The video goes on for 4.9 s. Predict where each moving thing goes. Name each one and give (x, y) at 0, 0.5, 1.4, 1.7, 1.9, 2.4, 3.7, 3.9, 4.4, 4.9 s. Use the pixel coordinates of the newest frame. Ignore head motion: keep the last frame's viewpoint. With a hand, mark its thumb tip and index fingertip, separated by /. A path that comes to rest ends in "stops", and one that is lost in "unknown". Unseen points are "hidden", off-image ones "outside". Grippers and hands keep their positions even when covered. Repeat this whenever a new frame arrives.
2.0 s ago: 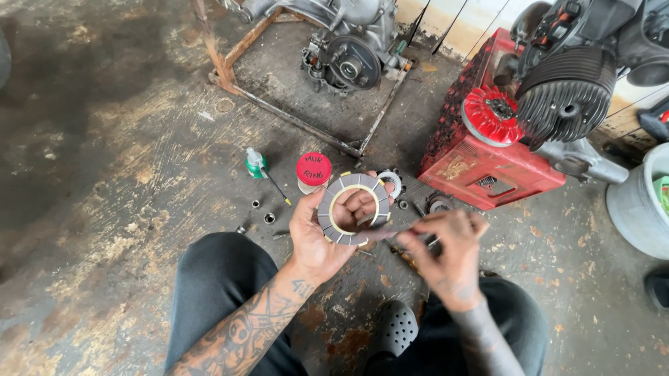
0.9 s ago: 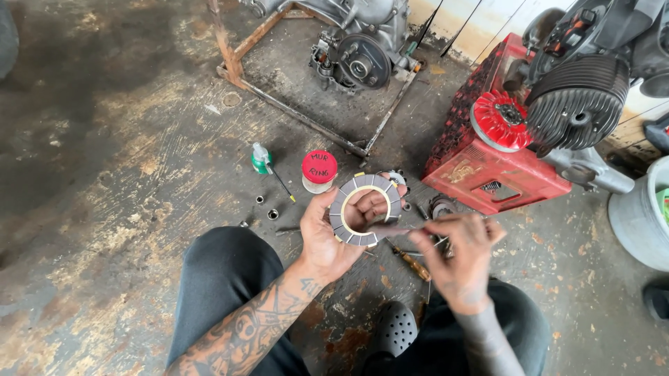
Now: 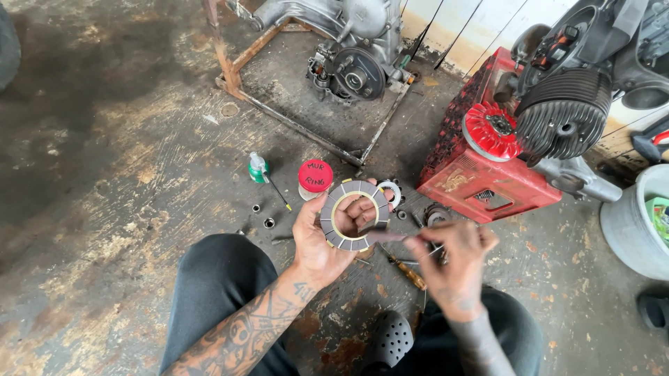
red toothbrush: (410, 238) (387, 253) (425, 233) (425, 231) (391, 254) (424, 233) (395, 251) (427, 228) (397, 248) (400, 241)
right hand: (404, 241)/(422, 235) (379, 260)/(399, 250) (419, 237)/(435, 231) (419, 239)/(436, 232) (386, 259)/(403, 251) (416, 240)/(433, 234) (387, 259)/(403, 250) (418, 232)/(433, 225) (385, 256)/(403, 246) (389, 249)/(407, 240)

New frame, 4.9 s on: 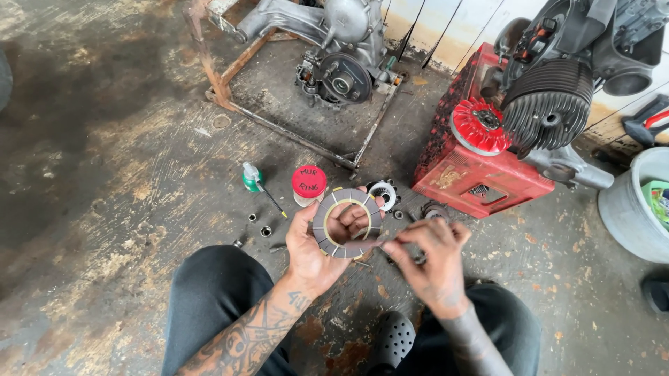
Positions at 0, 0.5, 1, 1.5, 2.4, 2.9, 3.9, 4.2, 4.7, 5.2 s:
red toothbrush: (391, 241) (404, 233) (381, 253) (408, 231) (379, 252) (409, 231) (412, 230) (409, 231) (410, 232) (400, 242)
right hand: (380, 250)/(398, 241) (395, 241)/(412, 233) (374, 258)/(392, 251) (403, 238)/(416, 230) (370, 261)/(389, 251) (404, 239)/(417, 228) (405, 233)/(420, 225) (402, 236)/(418, 228) (403, 239)/(418, 231) (394, 246)/(412, 236)

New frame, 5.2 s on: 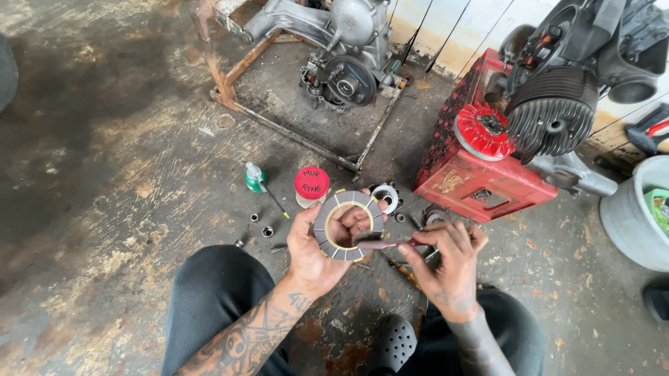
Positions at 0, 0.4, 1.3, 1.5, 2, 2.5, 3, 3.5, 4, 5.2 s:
ring-shaped clutch friction plate: (348, 225) (359, 231) (374, 253) (376, 257) (378, 258) (374, 255) (363, 236) (347, 224) (345, 222) (371, 249)
red toothbrush: (403, 243) (430, 224) (423, 233) (426, 230) (409, 240) (389, 255) (384, 257) (385, 253) (418, 230) (416, 234)
left hand: (312, 195)/(362, 194) (328, 203)/(372, 209) (355, 222)/(405, 231) (356, 219)/(404, 231) (366, 224)/(407, 233) (361, 221)/(401, 222) (339, 210)/(381, 204) (314, 204)/(363, 188) (302, 196)/(348, 197) (349, 220)/(401, 229)
right hand: (397, 247)/(415, 238) (424, 227)/(442, 221) (416, 238)/(435, 232) (420, 234)/(439, 230) (404, 244)/(422, 237) (386, 263)/(397, 251) (378, 265)/(396, 255) (379, 259)/(397, 251) (409, 232)/(427, 226) (412, 238)/(429, 233)

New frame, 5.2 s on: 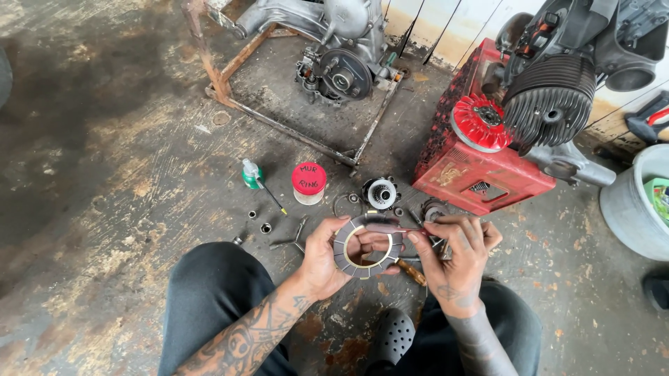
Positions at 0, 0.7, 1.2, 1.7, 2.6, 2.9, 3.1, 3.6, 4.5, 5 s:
ring-shaped clutch friction plate: (367, 247) (371, 248) (369, 226) (336, 219) (338, 222) (348, 228) (360, 239) (369, 253) (423, 231) (377, 237)
red toothbrush: (412, 231) (431, 212) (406, 237) (397, 239) (398, 237) (417, 226) (413, 228) (421, 220) (437, 251) (412, 284)
left hand: (344, 218)/(397, 226) (351, 221)/(398, 225) (331, 205)/(364, 214) (309, 200)/(347, 183) (301, 206)/(355, 179) (314, 213)/(364, 195) (330, 215)/(386, 204) (355, 227)/(400, 231) (368, 216)/(369, 212) (363, 216)/(368, 205)
right hand: (409, 234)/(425, 229) (430, 220)/(439, 215) (392, 234)/(393, 244) (390, 259)/(391, 260) (391, 240)/(403, 241) (412, 233)/(422, 228) (408, 232)/(418, 228) (417, 221)/(427, 222) (432, 229)/(433, 231) (402, 268)/(398, 255)

